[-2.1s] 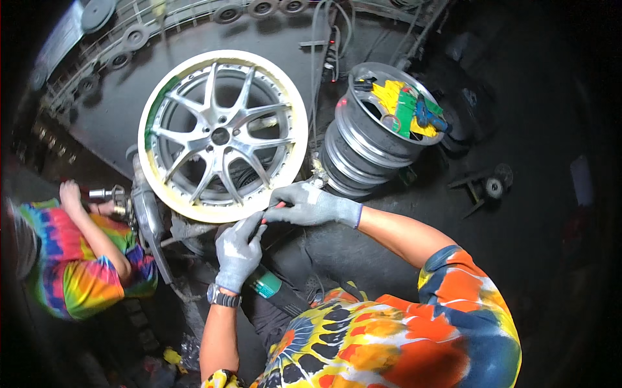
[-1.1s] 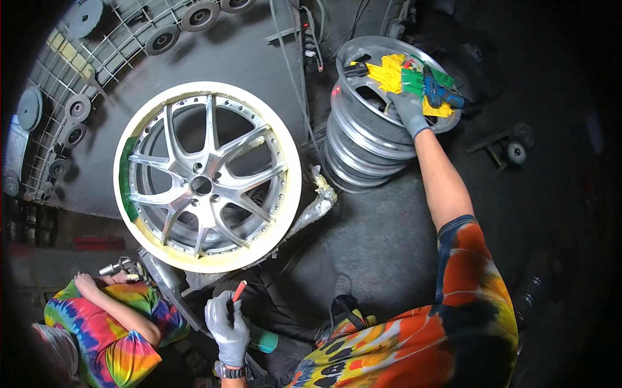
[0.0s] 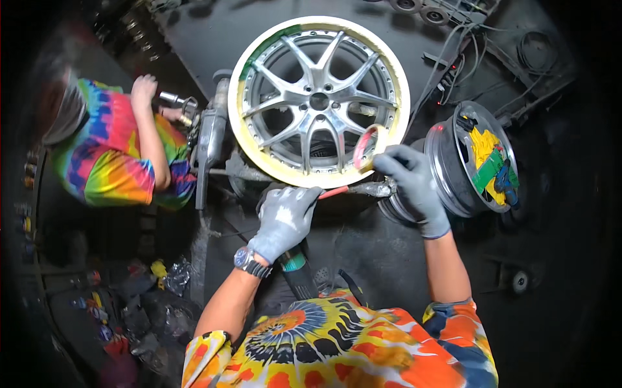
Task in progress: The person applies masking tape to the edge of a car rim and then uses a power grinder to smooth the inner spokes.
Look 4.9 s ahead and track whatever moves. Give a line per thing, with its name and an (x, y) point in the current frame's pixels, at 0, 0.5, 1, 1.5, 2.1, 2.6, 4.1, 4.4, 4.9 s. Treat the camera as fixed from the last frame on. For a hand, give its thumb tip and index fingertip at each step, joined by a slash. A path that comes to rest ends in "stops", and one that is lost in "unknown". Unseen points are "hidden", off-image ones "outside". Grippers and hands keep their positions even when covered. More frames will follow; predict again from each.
roll of masking tape: (368, 148) (326, 179) (323, 180) (319, 183) (323, 181) (323, 175) (333, 222) (329, 223) (334, 216)
left hand: (309, 203)/(315, 189) (320, 204)/(321, 192) (322, 204)/(319, 191) (322, 202)/(319, 192) (325, 199)/(321, 192) (327, 196)/(321, 193) (319, 196)/(315, 188) (315, 196)/(311, 187) (318, 213)/(315, 202)
right hand: (387, 156)/(382, 156) (335, 188)/(335, 182) (334, 195)/(332, 186) (335, 198)/(334, 189) (338, 195)/(337, 186) (333, 184)/(332, 175) (326, 204)/(323, 206) (325, 209)/(321, 212) (314, 217)/(320, 189)

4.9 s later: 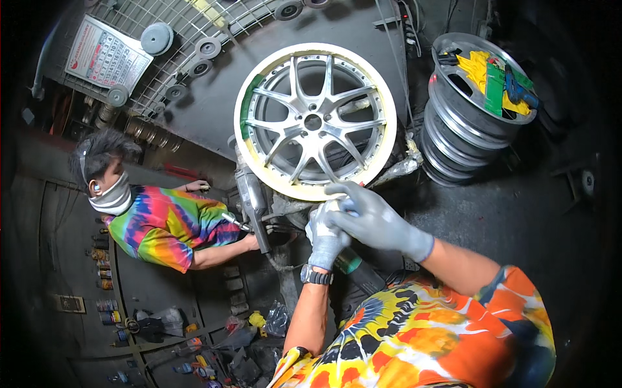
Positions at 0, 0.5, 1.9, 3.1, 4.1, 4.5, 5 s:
roll of masking tape: (361, 208) (363, 200) (360, 224) (354, 223) stops
left hand: (351, 212)/(345, 204) (341, 210)/(338, 204) (330, 213)/(322, 204) (334, 210)/(325, 206) (335, 213)/(331, 207) (333, 212)/(333, 204) (337, 212)/(335, 200)
right hand: (329, 213)/(326, 189) (356, 192)/(344, 187) (358, 218)/(357, 222) (350, 211)/(348, 212) (348, 214)/(346, 209) stops

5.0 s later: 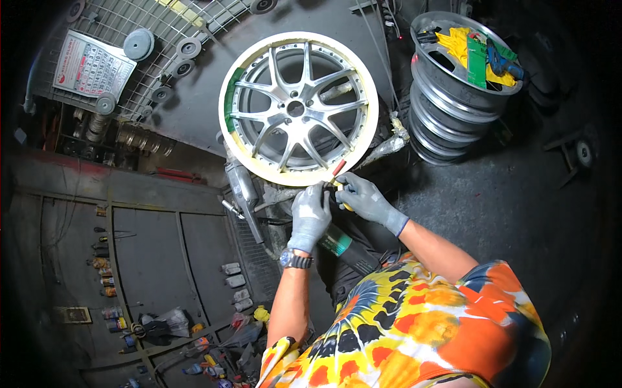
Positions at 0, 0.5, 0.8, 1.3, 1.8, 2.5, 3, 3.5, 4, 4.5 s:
roll of masking tape: (344, 198) (345, 198) (344, 204) (345, 203) (344, 205) (343, 202) (345, 199) (337, 195) (349, 187) (463, 70)
right hand: (338, 192)/(336, 184) (341, 191)/(335, 184) (338, 192)/(334, 190) (339, 191)/(336, 193) (335, 187)/(334, 191) (332, 183)/(331, 188) (339, 186)/(335, 189) (323, 178)/(326, 186) (338, 189)/(341, 193) (443, 76)/(454, 74)

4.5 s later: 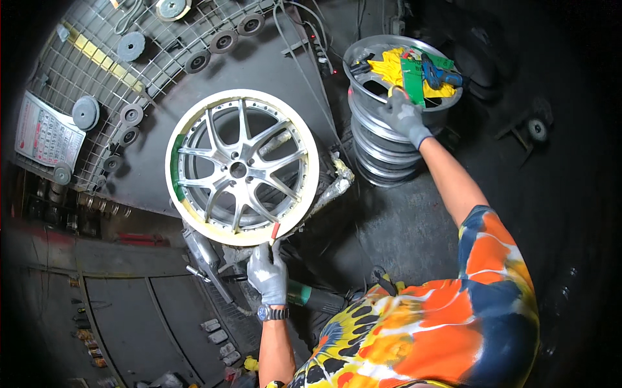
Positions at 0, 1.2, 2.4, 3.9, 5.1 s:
green power grinder with red sanding tip: (292, 290) (306, 292) (366, 287) (315, 222) (358, 214)
left hand: (275, 241)/(268, 243) (279, 267)/(278, 266) (347, 303)/(339, 295) (317, 287)/(312, 253) (186, 201)/(173, 193)
right hand: (378, 106)/(390, 100) (321, 301)/(312, 272) (367, 296)/(367, 274) (328, 233)/(305, 193) (333, 247)/(355, 204)

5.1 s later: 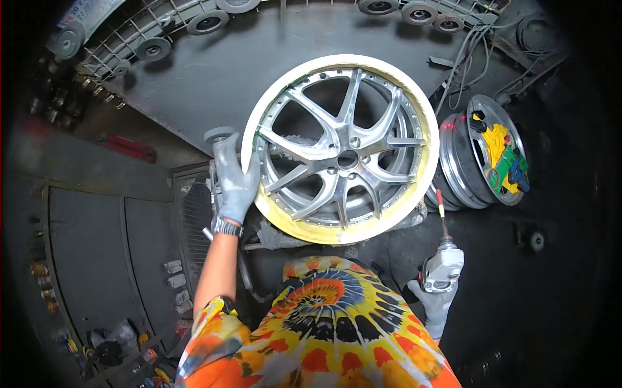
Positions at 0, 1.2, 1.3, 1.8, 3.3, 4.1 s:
green power grinder with red sanding tip: (442, 270) (366, 228) (366, 227) (372, 229) (369, 227) (332, 229)
left hand: (254, 153)/(239, 134) (347, 249)/(375, 224) (348, 249)/(374, 224) (352, 255)/(380, 223) (361, 252)/(379, 227) (321, 249)/(347, 230)
right hand: (408, 284)/(441, 258) (352, 254)/(369, 210) (352, 253)/(369, 208) (354, 250)/(371, 208) (355, 250)/(370, 206) (325, 244)/(336, 206)

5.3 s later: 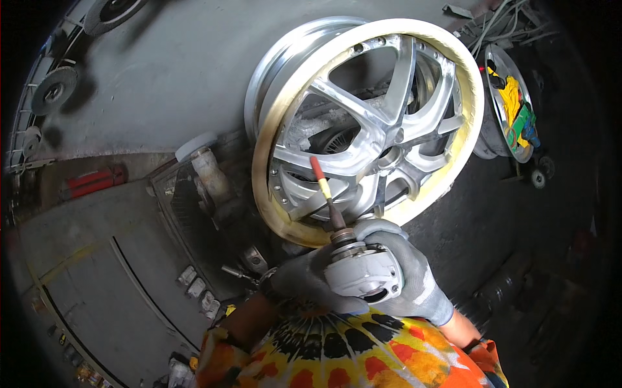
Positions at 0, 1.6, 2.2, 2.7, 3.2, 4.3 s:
green power grinder with red sanding tip: (363, 272) (359, 274) (320, 269) (319, 268) (358, 275) (421, 259)
right hand: (359, 290)/(371, 242) (352, 295)/(369, 245) (325, 285)/(330, 234) (324, 285)/(329, 237) (353, 297)/(370, 246) (400, 276)/(430, 236)

